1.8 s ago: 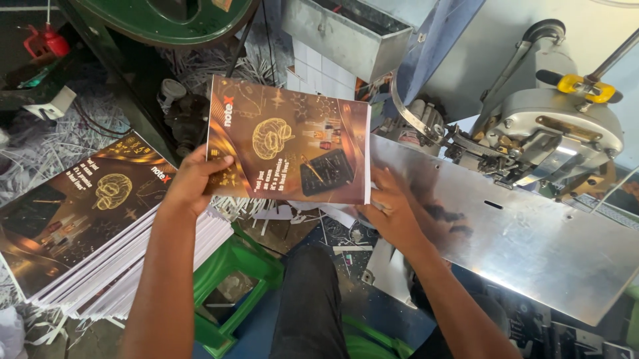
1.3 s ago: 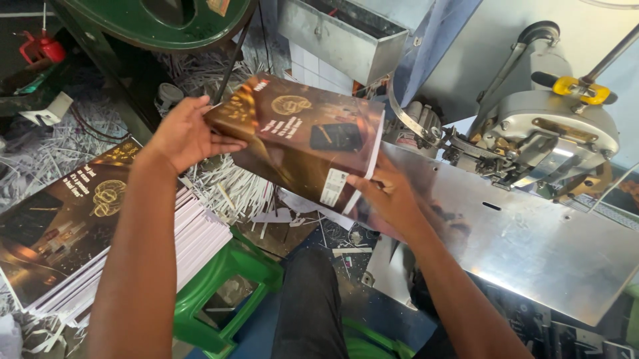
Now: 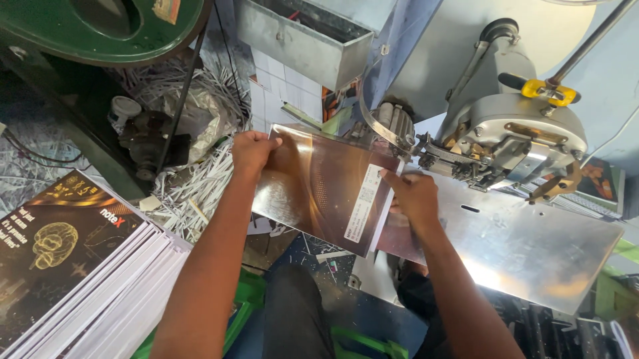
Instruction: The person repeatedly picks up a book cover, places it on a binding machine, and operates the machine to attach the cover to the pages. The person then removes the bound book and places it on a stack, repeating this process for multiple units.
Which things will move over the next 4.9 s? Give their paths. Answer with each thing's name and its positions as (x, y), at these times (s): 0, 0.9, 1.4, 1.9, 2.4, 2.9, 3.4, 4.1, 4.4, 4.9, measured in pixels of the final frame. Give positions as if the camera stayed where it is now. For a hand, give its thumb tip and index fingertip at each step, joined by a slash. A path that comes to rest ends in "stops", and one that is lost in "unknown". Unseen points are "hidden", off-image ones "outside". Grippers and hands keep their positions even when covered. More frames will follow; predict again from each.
brown noteX notebook with gold brain cover: (324, 189) (361, 199) (394, 209) (419, 215) (423, 217) (424, 217) (458, 226) (467, 228) (478, 231) (507, 239)
left hand: (279, 140)/(272, 141) (318, 151)/(308, 156) (349, 160)/(336, 165) (377, 169)/(363, 160) (379, 172)/(382, 148) (380, 172)/(382, 150) (409, 182)/(411, 162) (417, 188)/(422, 166) (424, 193)/(430, 172) (446, 200)/(454, 185)
right hand: (384, 174)/(389, 189) (430, 183)/(435, 196) (464, 192)/(468, 197) (490, 206)/(510, 217) (494, 209)/(506, 187) (494, 209)/(506, 187) (529, 219)/(541, 198) (542, 222)/(553, 199) (545, 215)/(554, 198) (480, 216)/(502, 184)

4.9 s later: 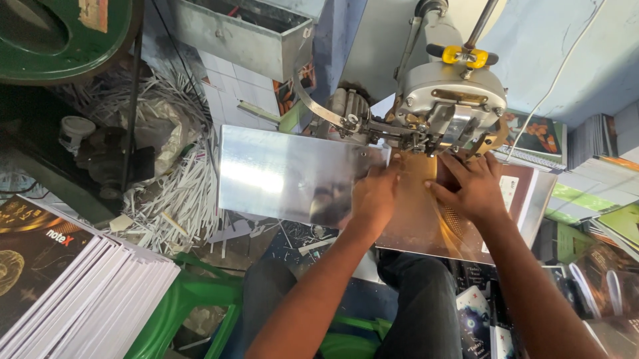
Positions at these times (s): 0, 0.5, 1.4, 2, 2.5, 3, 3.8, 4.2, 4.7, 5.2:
brown noteX notebook with gold brain cover: (454, 206) (463, 208) (468, 212) (492, 214) (559, 214) outside (556, 235) (532, 237) (577, 264) outside
left hand: (395, 178)/(401, 162) (404, 178)/(407, 160) (408, 180)/(412, 160) (443, 211)/(440, 186) (570, 208)/(540, 217) (621, 207)/(628, 222) (524, 210)/(520, 223) (507, 214)/(502, 211) (529, 222)/(520, 221) (544, 229)/(522, 209)
right hand: (429, 188)/(444, 154) (436, 188)/(450, 153) (455, 190)/(460, 157) (511, 200)/(521, 153) (606, 214)/(615, 202) outside (596, 308)/(581, 290) (573, 300)/(568, 285) (605, 333)/(615, 328) outside

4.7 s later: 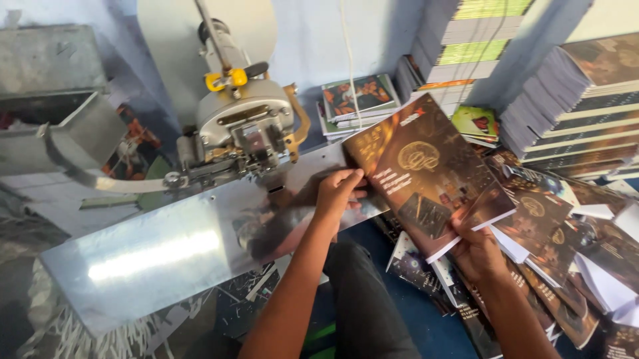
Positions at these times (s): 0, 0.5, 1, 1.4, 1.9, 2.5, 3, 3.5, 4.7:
brown noteX notebook with gold brain cover: (429, 177) (564, 184) (571, 197) (526, 226) (526, 226) (526, 226) (526, 226) (526, 226) hidden
left hand: (358, 173)/(359, 174) (371, 173)/(357, 163) (385, 185)/(364, 165) (387, 189)/(367, 166) (374, 191)/(355, 165) (313, 201)/(300, 183) (243, 218)/(235, 207) (177, 241)/(154, 225) outside
right hand: (457, 223)/(461, 215) (561, 224)/(571, 215) (555, 213)/(541, 216) (507, 215)/(503, 220) (506, 162)/(509, 155) (380, 159)/(376, 139) (291, 192)/(276, 181) (201, 220)/(179, 205) (138, 255)/(119, 221)

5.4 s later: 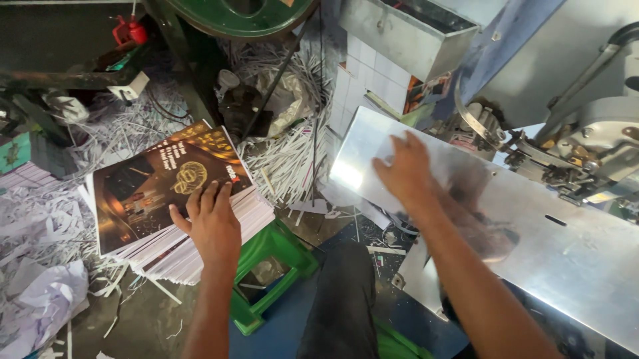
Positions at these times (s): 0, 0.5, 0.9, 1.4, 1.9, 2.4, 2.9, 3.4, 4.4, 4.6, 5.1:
brown noteX notebook with gold brain cover: (170, 187) (163, 201) (164, 210) (165, 209) (203, 152) (318, 140) (374, 157) (410, 165) (376, 155) (371, 149) (350, 126)
left hand: (226, 202)/(226, 185) (221, 231)/(224, 209) (195, 247)/(179, 253) (191, 230)/(177, 225) (213, 176)/(199, 166) (291, 143)/(288, 126) (350, 132)/(360, 118) (385, 134)/(402, 118) (319, 172)/(319, 158) (313, 171)/(310, 158) (283, 143)/(283, 130)
right hand: (376, 163)/(392, 139) (260, 186)/(269, 175) (246, 209)/(258, 186) (251, 229)/(264, 199) (309, 188)/(320, 158) (376, 158)/(410, 122) (418, 189)/(412, 176) (443, 193)/(441, 184) (427, 186)/(429, 170) (428, 184)/(447, 150) (408, 199)/(404, 189)

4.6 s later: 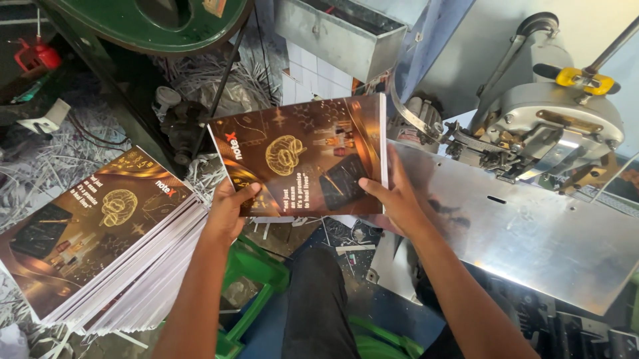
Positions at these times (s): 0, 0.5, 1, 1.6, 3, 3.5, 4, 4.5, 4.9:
brown noteX notebook with gold brain cover: (300, 158) (271, 139) (285, 141) (337, 157) (383, 184) (414, 193) (442, 200) (453, 202) (453, 203)
left hand: (256, 186)/(252, 173) (218, 164)/(217, 151) (207, 108)/(221, 115) (285, 110)/(286, 107) (343, 135)/(329, 143) (371, 144)/(355, 152) (398, 150)/(379, 155) (411, 154)/(393, 159) (413, 155)/(394, 160)
right hand: (364, 181)/(377, 146) (347, 198)/(343, 189) (342, 183)/(335, 173) (402, 152)/(393, 151) (454, 165)/(457, 182) (489, 171)/(493, 182) (521, 181)/(525, 194) (531, 191)/(537, 178) (533, 195)/(539, 175)

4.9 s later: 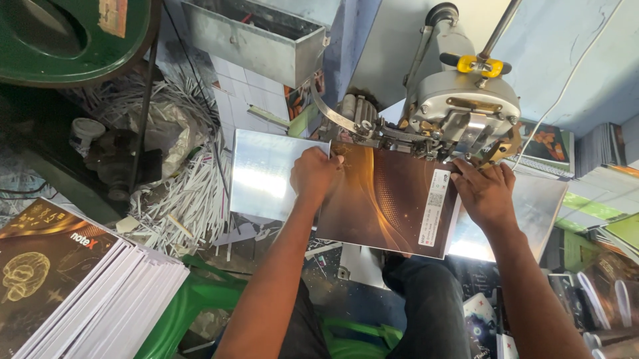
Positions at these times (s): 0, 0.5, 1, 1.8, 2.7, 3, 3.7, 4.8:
brown noteX notebook with gold brain cover: (387, 199) (391, 200) (417, 201) (435, 205) (453, 210) (465, 212) (479, 214) (484, 217)
left hand: (343, 159)/(327, 166) (341, 161)/(328, 151) (363, 172)/(367, 152) (383, 174)/(386, 157) (396, 180)/(405, 164) (410, 181)/(417, 167) (417, 185)/(429, 168) (422, 189)/(432, 170)
right hand: (455, 180)/(457, 161) (455, 181)/(458, 160) (484, 183)/(489, 165) (503, 184)/(505, 165) (485, 185)/(488, 165) (451, 185)/(457, 161) (465, 186)/(469, 162) (487, 200)/(489, 165)

